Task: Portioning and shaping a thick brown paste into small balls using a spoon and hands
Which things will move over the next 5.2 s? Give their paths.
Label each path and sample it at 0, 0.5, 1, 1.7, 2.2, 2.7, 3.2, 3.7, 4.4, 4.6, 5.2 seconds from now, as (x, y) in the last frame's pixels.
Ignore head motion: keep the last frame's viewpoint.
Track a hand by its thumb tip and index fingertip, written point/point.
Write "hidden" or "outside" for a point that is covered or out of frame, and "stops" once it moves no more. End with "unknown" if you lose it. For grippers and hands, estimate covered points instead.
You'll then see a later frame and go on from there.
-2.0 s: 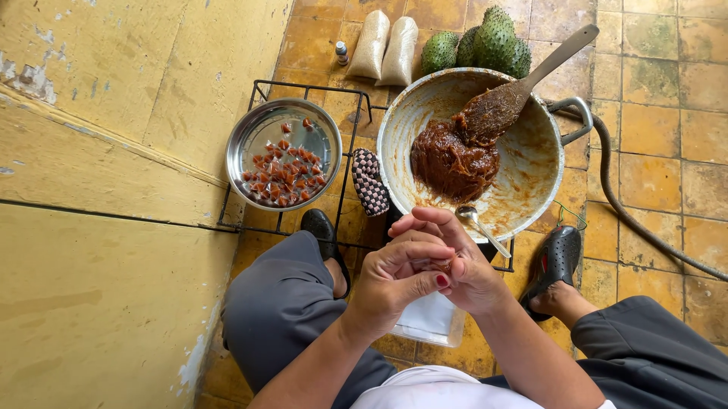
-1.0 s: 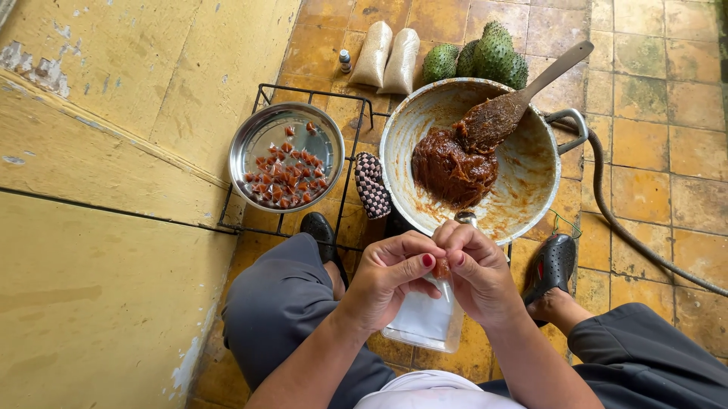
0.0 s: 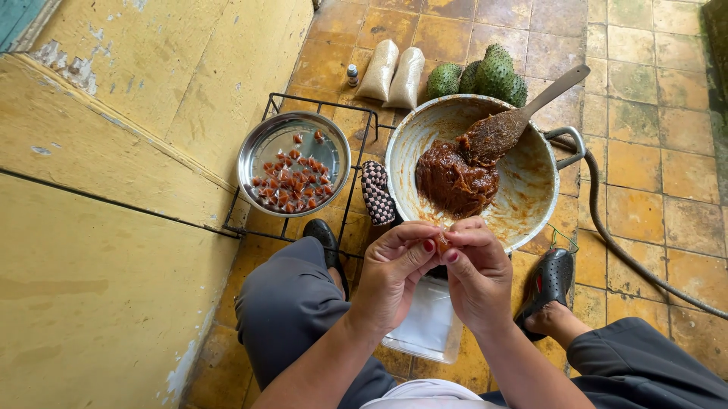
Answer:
brown paste piece in clear wrapper: (441, 243) (459, 244) (471, 242) (468, 244) (460, 244) (460, 241) (458, 240) (436, 220) (428, 222) (431, 226) (438, 229)
left hand: (430, 240)/(434, 233) (448, 250)/(452, 237) (464, 250)/(463, 244) (465, 257)/(464, 248) (451, 245)/(438, 218) (453, 253)/(454, 244) (455, 252)/(452, 247) (422, 222)/(430, 210) (413, 221)/(415, 201) (415, 224)/(418, 202) (423, 225)/(427, 222)
right hand: (450, 249)/(450, 235) (471, 255)/(470, 240) (491, 258)/(483, 242) (479, 257)/(480, 250) (474, 249)/(464, 236) (468, 252)/(470, 245) (465, 252)/(467, 246) (471, 228)/(464, 210) (445, 225)/(438, 223) (446, 220)/(441, 207) (472, 220)/(458, 207)

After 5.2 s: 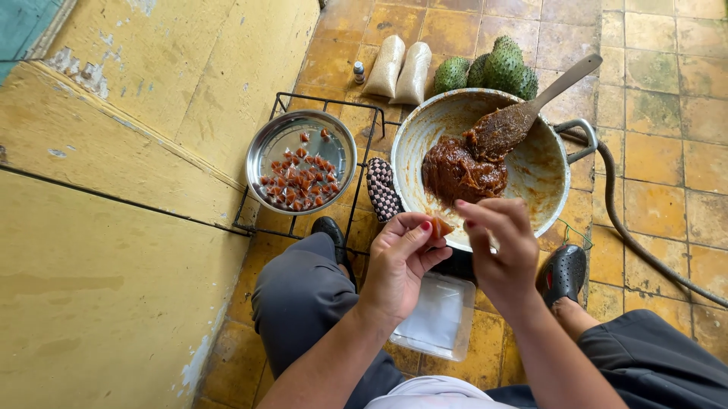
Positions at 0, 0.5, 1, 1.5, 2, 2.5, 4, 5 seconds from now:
brown paste piece in clear wrapper: (440, 227) (457, 241) (416, 219) hidden hidden hidden hidden hidden
left hand: (425, 223)/(429, 220) (452, 253)/(453, 245) (405, 220)/(408, 207) (254, 210)/(257, 211) (252, 194)/(280, 196) (384, 301)/(385, 275) (373, 291)/(370, 272) (423, 291)/(422, 285)
right hand: (473, 218)/(458, 205) (463, 251)/(464, 244) (480, 243)/(476, 224) (467, 228)/(464, 223) (456, 243)/(458, 243) (450, 321)/(428, 308) (439, 311)/(441, 305) (430, 299)/(429, 297)

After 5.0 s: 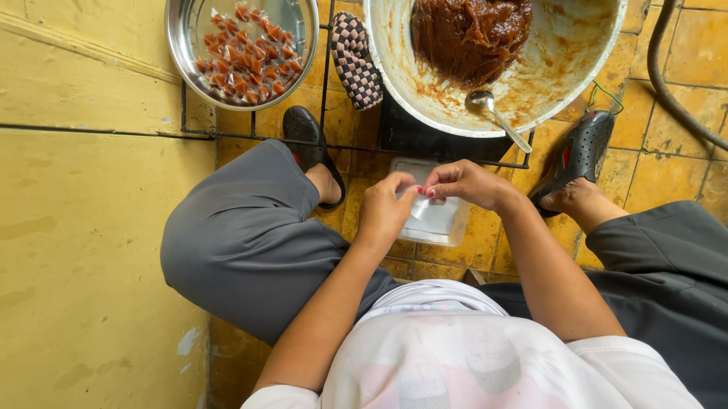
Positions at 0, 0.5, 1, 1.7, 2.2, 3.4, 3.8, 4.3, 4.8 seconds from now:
small metal spoon: (497, 117) (497, 117) (492, 110) (476, 80) (440, 62) (444, 63) (441, 73) stops
small clear plastic wrapper: (423, 193) (393, 169) (285, 68) (296, 93) (285, 88) (308, 92) (296, 72) (306, 74) (309, 77)
left hand: (417, 190)/(415, 182) (380, 172)/(385, 175) (292, 78)/(275, 36) (280, 103)/(292, 82) (279, 98)/(282, 79) (303, 103)/(308, 83) (298, 100)/(301, 79) (303, 103)/(309, 82) (305, 104)/(312, 83)
right hand: (425, 196)/(424, 193) (428, 194)/(427, 179) (496, 141)/(501, 135) (497, 90)/(493, 87) (471, 92)/(448, 73) (471, 86)/(452, 70) (473, 87)/(453, 79) (474, 87)/(455, 79) (462, 84)/(449, 77)

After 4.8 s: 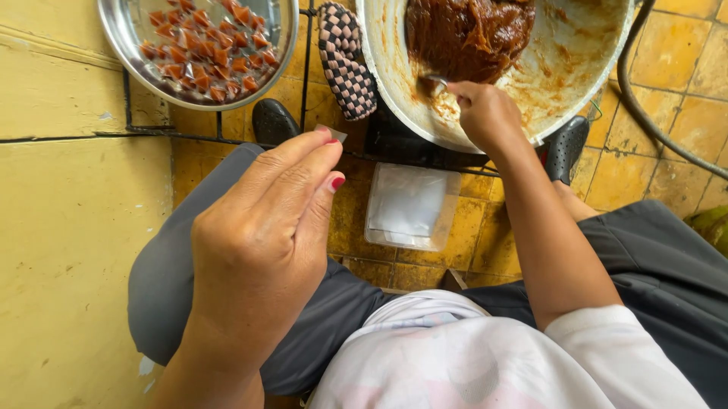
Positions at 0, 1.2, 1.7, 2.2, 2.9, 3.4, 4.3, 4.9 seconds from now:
small metal spoon: (437, 83) (455, 87) (453, 100) (449, 100) (437, 84) (452, 89) (484, 213) (433, 211)
small clear plastic wrapper: (332, 137) (323, 132) (323, 131) (318, 132) (300, 132) (315, 158) (394, 119) (368, 128)
left hand: (327, 170)/(337, 147) (320, 167)/(330, 143) (320, 165)/(330, 141) (318, 166)/(325, 144) (274, 169)/(310, 144) (289, 153)/(319, 129) (382, 149)/(354, 51) (356, 161)/(318, 58)
right hand: (464, 98)/(448, 87) (490, 100)/(466, 92) (484, 111)/(463, 105) (481, 114)/(462, 109) (471, 105)/(455, 90) (475, 99)/(460, 88) (466, 155)/(454, 128) (439, 161)/(435, 147)

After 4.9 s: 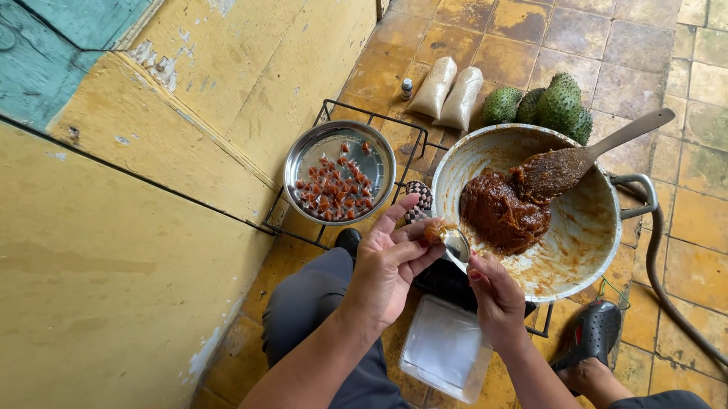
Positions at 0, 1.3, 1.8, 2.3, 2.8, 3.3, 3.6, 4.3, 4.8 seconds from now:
small metal spoon: (463, 253) (511, 270) (569, 301) stops
small clear plastic wrapper: (433, 233) (448, 237) (467, 250) (466, 249) (460, 258) (481, 271) (479, 271) (476, 266) (477, 288)
left hand: (425, 246)/(415, 198) (427, 232)/(432, 223) (447, 238)/(451, 236) (459, 261)/(464, 232) (471, 276)/(475, 252) (472, 282)/(476, 262) (474, 278)/(481, 260) (452, 256)/(472, 252) (470, 270)/(474, 271)
right hand: (472, 277)/(469, 263) (510, 257)/(509, 244) (482, 258)/(473, 240) (497, 264)/(474, 235) (484, 274)/(487, 273) (486, 273)/(479, 233) (500, 270)/(454, 225) (491, 272)/(498, 269) (493, 274)/(492, 274)

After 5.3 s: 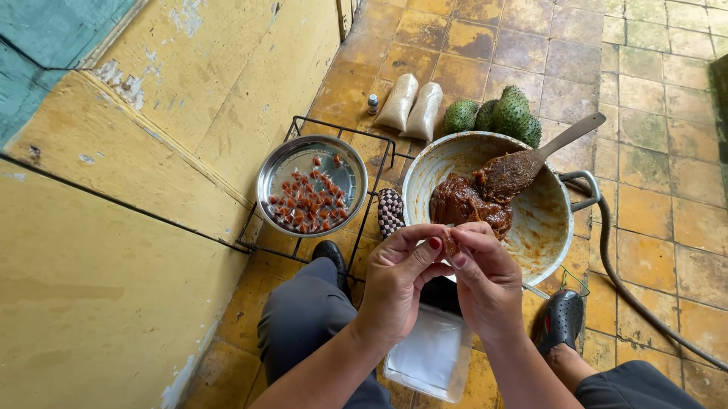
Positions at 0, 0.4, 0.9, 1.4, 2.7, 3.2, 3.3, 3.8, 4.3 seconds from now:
small clear plastic wrapper: (449, 247) (456, 245) (472, 243) (474, 232) (465, 218) (463, 220) (465, 215) (484, 236) (483, 237)
left hand: (436, 244)/(440, 232) (448, 253)/(447, 233) (466, 254)/(467, 243) (470, 244)/(469, 224) (452, 220)/(453, 203) (451, 222)/(448, 200) (454, 223)/(450, 201) (471, 238)/(473, 226) (477, 247)/(475, 235)
right hand: (460, 259)/(457, 236) (471, 256)/(469, 242) (480, 252)/(484, 243) (488, 236)/(488, 230) (471, 216)/(472, 211) (477, 220)/(477, 220) (480, 218)/(478, 215) (491, 241)/(491, 238) (490, 244)/(485, 239)

